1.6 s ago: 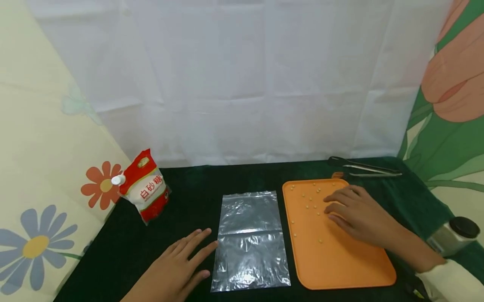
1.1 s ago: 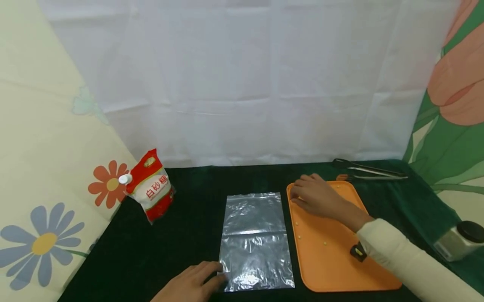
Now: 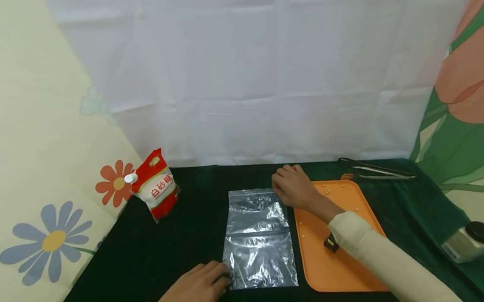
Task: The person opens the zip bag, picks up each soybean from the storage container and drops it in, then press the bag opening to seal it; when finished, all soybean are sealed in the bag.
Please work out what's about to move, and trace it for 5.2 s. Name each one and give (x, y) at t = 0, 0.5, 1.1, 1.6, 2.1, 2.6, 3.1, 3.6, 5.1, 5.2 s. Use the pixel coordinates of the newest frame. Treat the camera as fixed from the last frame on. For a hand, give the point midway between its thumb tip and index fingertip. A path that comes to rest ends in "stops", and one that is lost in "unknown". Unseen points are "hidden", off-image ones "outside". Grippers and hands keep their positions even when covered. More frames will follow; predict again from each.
clear plastic zip bag: (259, 238) (258, 238) (259, 247) (261, 252) (261, 249) (264, 253) (261, 249) stops
soybean: (329, 243) (329, 243) (329, 243) (329, 243) (329, 243) (329, 243) (329, 243) (329, 243) (311, 224) (302, 213)
left hand: (213, 294) (227, 226) (250, 215) (253, 221) (240, 215) (236, 215) (235, 220) (226, 214) (228, 219) (228, 219)
right hand: (260, 187) (259, 190) (259, 209) (258, 213) (264, 210) (265, 214) (261, 215) (268, 213) (294, 221) (287, 212)

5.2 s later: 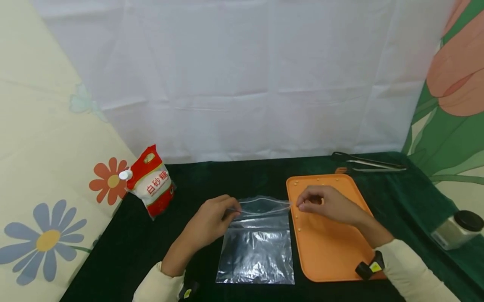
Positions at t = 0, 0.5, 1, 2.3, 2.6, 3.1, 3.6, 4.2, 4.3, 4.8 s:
soybean: (298, 206) (273, 198) hidden hidden hidden hidden hidden hidden hidden hidden
soybean: (297, 217) (297, 217) (297, 217) (278, 199) hidden hidden hidden hidden hidden hidden
soybean: hidden hidden hidden hidden hidden (311, 202) (306, 198) (280, 199) (279, 200) hidden
right hand: (283, 205) (260, 197) (275, 193) (265, 199) (269, 190) (296, 194) (289, 196) (268, 197) (267, 197) (290, 187)

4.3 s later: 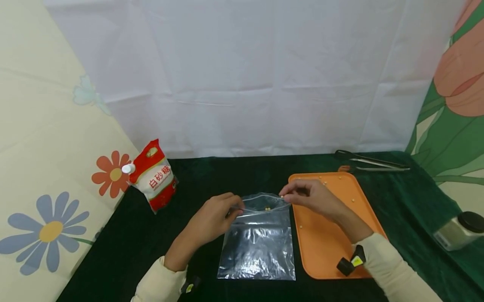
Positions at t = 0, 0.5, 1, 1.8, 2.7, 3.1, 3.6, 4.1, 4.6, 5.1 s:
soybean: hidden (321, 200) (320, 199) (285, 193) hidden hidden hidden hidden hidden hidden
soybean: (324, 206) (324, 206) (324, 206) (324, 206) (324, 206) (323, 205) (297, 186) (286, 198) hidden hidden
right hand: (269, 194) (292, 184) (303, 197) (272, 192) (300, 194) (306, 204) (283, 188) (273, 195) (308, 184) (335, 197)

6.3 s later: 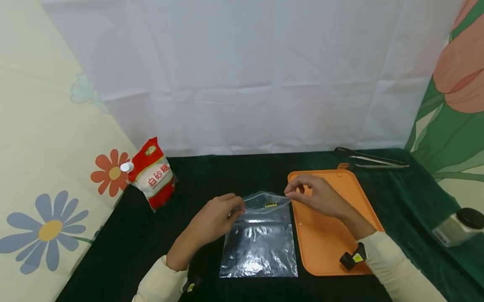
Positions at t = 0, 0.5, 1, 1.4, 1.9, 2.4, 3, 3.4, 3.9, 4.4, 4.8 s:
soybean: hidden hidden (316, 189) (314, 186) (290, 192) (288, 195) hidden hidden hidden hidden hidden
soybean: (300, 224) (300, 224) (300, 224) (300, 224) (300, 224) (300, 224) (300, 223) (298, 211) (289, 195) hidden hidden
right hand: (271, 194) (291, 179) (299, 186) (296, 185) (277, 190) (273, 194) (285, 221) (282, 211) (272, 195) (284, 186) (334, 205)

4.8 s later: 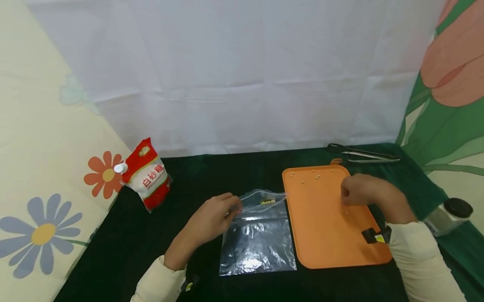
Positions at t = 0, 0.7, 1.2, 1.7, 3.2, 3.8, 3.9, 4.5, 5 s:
soybean: (347, 212) (343, 209) (292, 189) (280, 191) hidden hidden hidden hidden hidden
soybean: (303, 182) (303, 182) hidden hidden (303, 181) (284, 181) (281, 184) (276, 193) hidden
right hand: (327, 200) (324, 202) (279, 190) (266, 192) (286, 181) (272, 181) (270, 183) (264, 191) (294, 164)

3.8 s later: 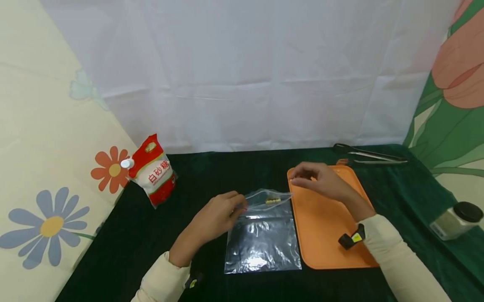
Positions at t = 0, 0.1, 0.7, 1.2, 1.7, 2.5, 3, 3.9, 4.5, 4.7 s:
soybean: (290, 180) (287, 183) (281, 192) hidden hidden hidden hidden hidden hidden hidden
soybean: (322, 178) (322, 178) (322, 178) (322, 178) (321, 176) (294, 178) (283, 191) hidden hidden hidden
right hand: (277, 180) (275, 182) (269, 189) (299, 163) (305, 175) (281, 178) (270, 190) (307, 160) (306, 174) (307, 174)

